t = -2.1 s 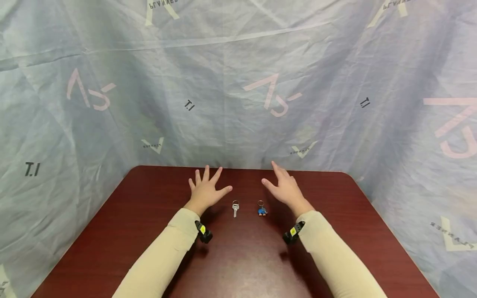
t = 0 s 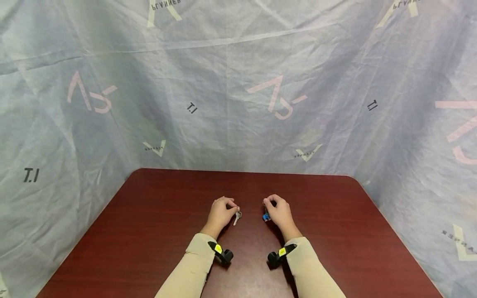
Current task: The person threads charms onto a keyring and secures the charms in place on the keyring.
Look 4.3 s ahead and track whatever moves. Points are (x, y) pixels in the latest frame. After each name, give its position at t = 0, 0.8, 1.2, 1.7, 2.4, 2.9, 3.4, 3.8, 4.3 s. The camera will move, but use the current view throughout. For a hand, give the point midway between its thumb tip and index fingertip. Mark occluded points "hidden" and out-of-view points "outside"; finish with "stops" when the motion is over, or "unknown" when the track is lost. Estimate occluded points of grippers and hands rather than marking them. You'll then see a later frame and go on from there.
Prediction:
silver key with ring: (238, 216) (239, 203) (241, 202) (241, 198) (240, 199) stops
blue charm keychain: (266, 216) (262, 204) (258, 200) (256, 200) (253, 201) (248, 204) stops
left hand: (238, 209) (241, 203) (241, 200) (242, 195) stops
right hand: (266, 202) (264, 194) (263, 190) (258, 187) (250, 187) (246, 192) (243, 194) stops

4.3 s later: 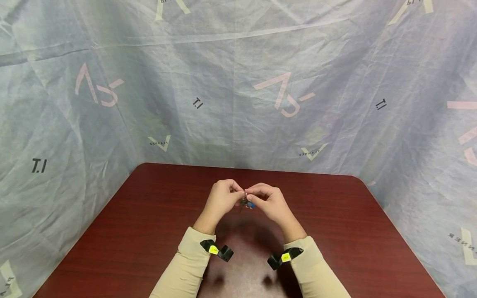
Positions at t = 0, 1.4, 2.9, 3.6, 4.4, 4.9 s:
silver key with ring: (243, 199) (246, 189) stops

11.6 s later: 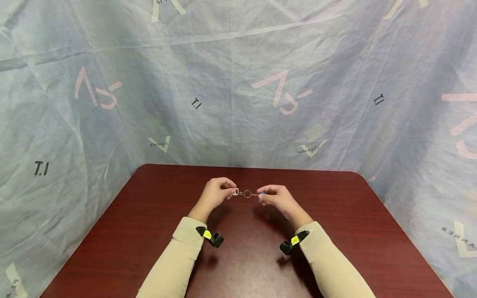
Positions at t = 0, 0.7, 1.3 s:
silver key with ring: (236, 192) (236, 200) (236, 204)
left hand: (236, 189) (236, 199) (236, 202)

